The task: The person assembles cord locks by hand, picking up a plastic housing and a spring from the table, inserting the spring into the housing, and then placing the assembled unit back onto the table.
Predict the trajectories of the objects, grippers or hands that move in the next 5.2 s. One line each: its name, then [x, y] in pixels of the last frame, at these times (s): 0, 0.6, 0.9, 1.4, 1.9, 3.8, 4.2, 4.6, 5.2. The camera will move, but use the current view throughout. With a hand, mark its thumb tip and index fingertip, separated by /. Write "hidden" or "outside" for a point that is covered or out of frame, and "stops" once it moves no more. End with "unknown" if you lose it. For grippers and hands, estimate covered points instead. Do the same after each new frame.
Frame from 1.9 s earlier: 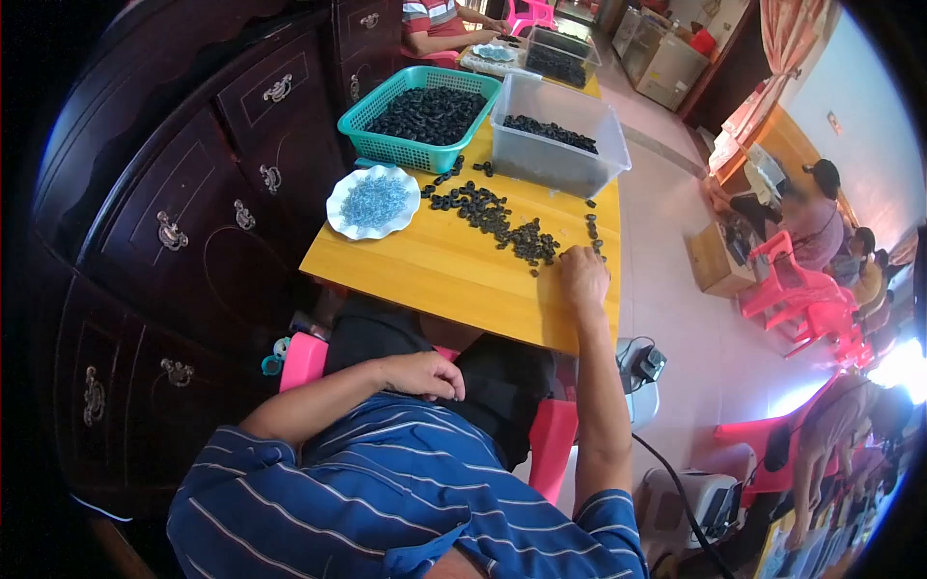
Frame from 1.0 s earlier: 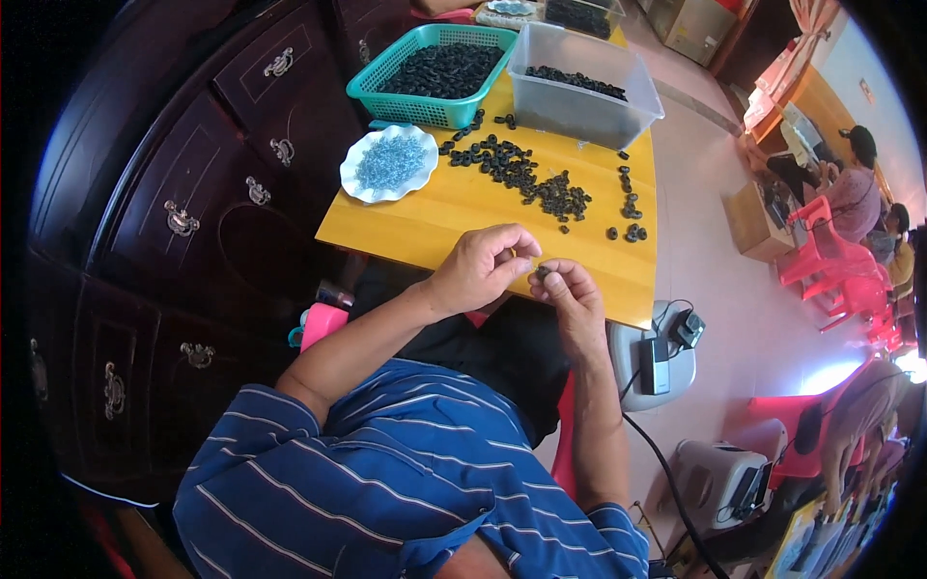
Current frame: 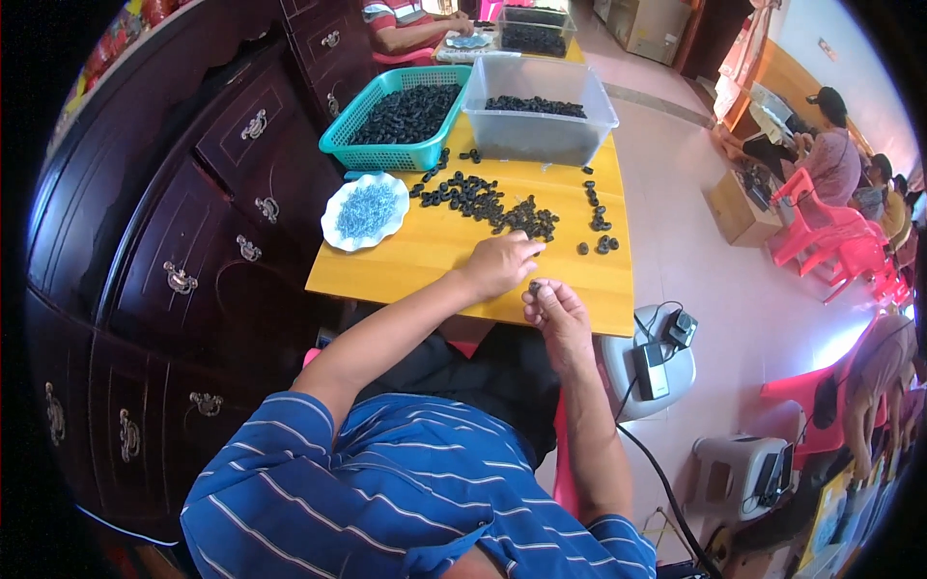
black plastic cord lock housing: [535, 288] [532, 288] [528, 290] [522, 291] [520, 301] [521, 290] [524, 293] [525, 281] [523, 278]
left hand: [534, 264]/[539, 250] [513, 268]/[508, 265] [505, 266]/[507, 266] [513, 281]/[513, 283] [516, 292]/[513, 293] [528, 301]/[529, 278] [531, 299]/[532, 284] [528, 292]/[527, 276] [527, 288]/[524, 271]
right hand: [545, 287]/[534, 283] [542, 289]/[532, 285] [537, 289]/[528, 286] [533, 292]/[524, 287] [524, 300]/[520, 296] [534, 289]/[521, 288] [537, 289]/[524, 288] [544, 290]/[528, 280] [544, 289]/[527, 280]

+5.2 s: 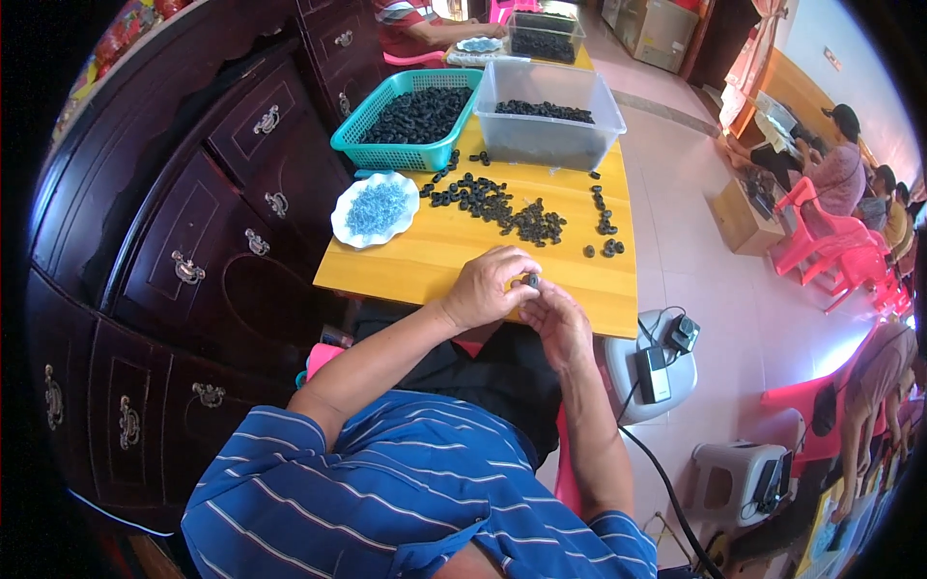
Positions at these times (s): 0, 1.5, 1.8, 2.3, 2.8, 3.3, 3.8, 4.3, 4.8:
black plastic cord lock housing: [530, 279] [484, 282] [498, 302] [461, 316] hidden hidden hidden hidden hidden
left hand: [533, 288]/[532, 272] [484, 291]/[500, 265] [494, 308]/[517, 280] [452, 321]/[459, 318] [467, 224]/[473, 214] [506, 236]/[509, 224] [521, 199]/[522, 196] [516, 195]/[514, 193] [501, 222]/[503, 220]
right hand: [550, 291]/[533, 281] [530, 294]/[520, 290] [512, 303]/[504, 301] [510, 309]/[506, 306] stops

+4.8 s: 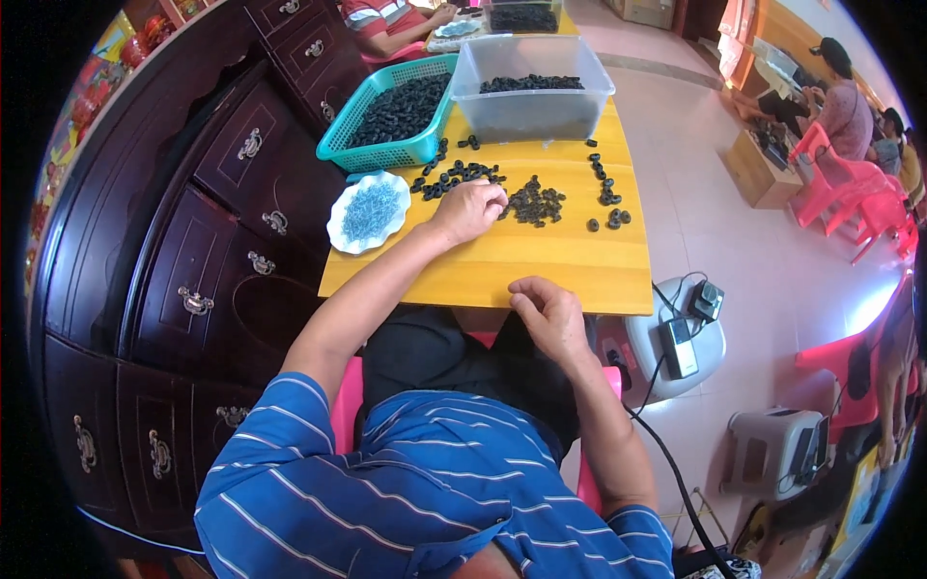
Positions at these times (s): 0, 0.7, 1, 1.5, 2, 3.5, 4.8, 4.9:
black plastic cord lock housing: [592, 224] [594, 224] [577, 240] [539, 276] [527, 282] [517, 284] stops
small black cord lock plunger: hidden hidden hidden [499, 215] [499, 215] [499, 218] [503, 281] [504, 282]
left hand: [498, 205]/[500, 203] [590, 232]/[588, 220] [587, 235]/[577, 232] [526, 276]/[530, 268] [516, 284]/[521, 270] [502, 227]/[498, 215] [501, 276]/[503, 272] [503, 280]/[506, 275]
right hand: [519, 298]/[516, 290] [517, 298]/[517, 288] [519, 298]/[517, 290] [552, 265]/[529, 277] [545, 273]/[530, 274] [527, 285]/[518, 281] stops

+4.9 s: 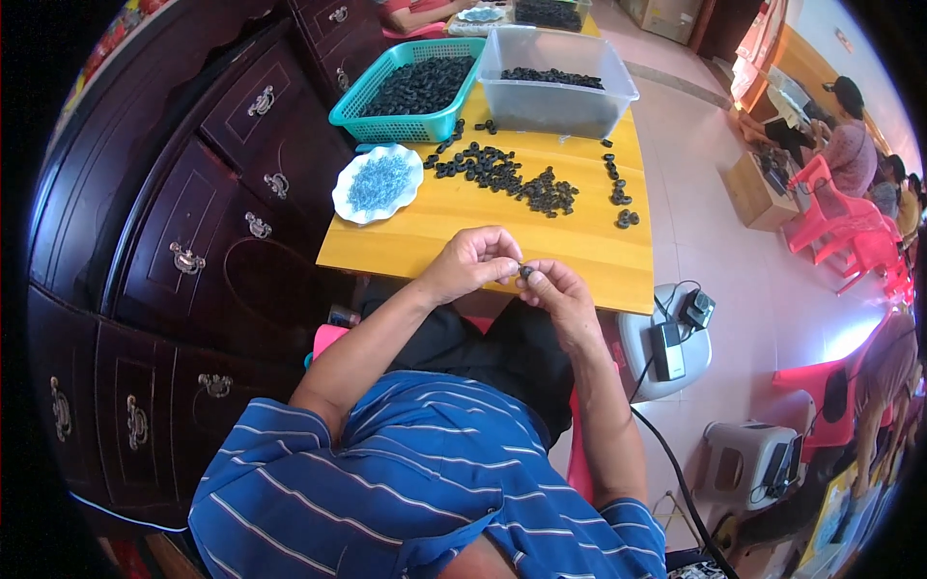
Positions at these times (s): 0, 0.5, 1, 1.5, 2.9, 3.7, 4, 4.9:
black plastic cord lock housing: [526, 272] [523, 279] [521, 281] [539, 259] [460, 254] hidden hidden hidden
small black cord lock plunger: [520, 266] [517, 276] [528, 264] [538, 252] hidden hidden hidden hidden
left hand: [514, 265]/[516, 260] [512, 278]/[514, 278] [514, 278]/[512, 274] [531, 269]/[541, 241] [454, 265]/[469, 262] [550, 213]/[551, 203] [564, 198]/[562, 197] [568, 189]/[566, 186]
right hand: [532, 273]/[523, 269] [526, 280]/[520, 277] [524, 283]/[520, 282] [545, 265]/[534, 260] [555, 261]/[542, 262] [545, 266]/[533, 268] stops

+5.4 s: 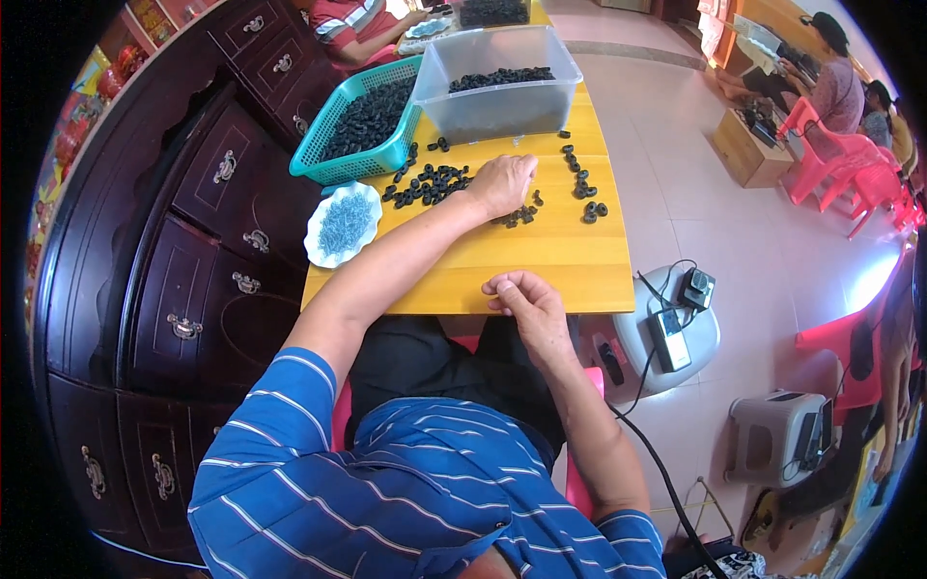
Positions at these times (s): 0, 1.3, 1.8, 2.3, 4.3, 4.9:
black plastic cord lock housing: [579, 193] hidden [545, 226] [498, 292] [493, 288] [505, 277]
left hand: [529, 180]/[526, 176] [574, 204]/[571, 203] [542, 229]/[540, 226] [494, 291]/[499, 283] [488, 275]/[493, 268] [517, 234]/[514, 229]
right hand: [503, 283]/[491, 286] [506, 280]/[495, 281] [544, 264]/[526, 264] [516, 279]/[504, 282] [508, 285]/[502, 284] [520, 274]/[510, 271]

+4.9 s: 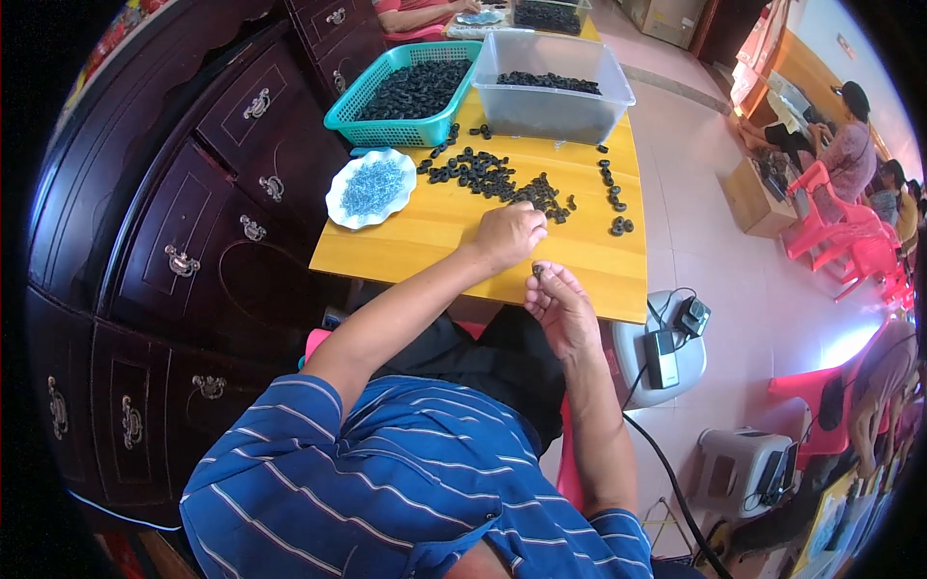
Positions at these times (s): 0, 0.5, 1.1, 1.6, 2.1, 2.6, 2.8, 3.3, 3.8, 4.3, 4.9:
black plastic cord lock housing: [537, 269] [536, 270] [521, 276] [519, 278] [519, 282] [531, 270] [531, 267] [529, 273] [531, 267] [527, 270] [526, 275]
small black cord lock plunger: hidden hidden [508, 270] [512, 276] [514, 279] [528, 263] [530, 260] hidden hidden hidden hidden
left hand: [544, 232]/[541, 227] [527, 236]/[526, 237] [504, 267]/[508, 267] [507, 270]/[511, 273] [512, 276]/[510, 280] [521, 275]/[527, 251] [527, 284]/[533, 252] [530, 279]/[536, 260] [530, 276]/[531, 257] [528, 278]/[529, 263] [528, 285]/[529, 265]
right hand: [548, 270]/[538, 265] [544, 272]/[535, 266] [528, 278]/[522, 271] [524, 281]/[519, 276] [518, 286]/[518, 281] [536, 275]/[528, 269] [537, 272]/[528, 267] [545, 273]/[533, 270] [545, 269]/[531, 266] [540, 271]/[527, 268] [538, 274]/[526, 272]

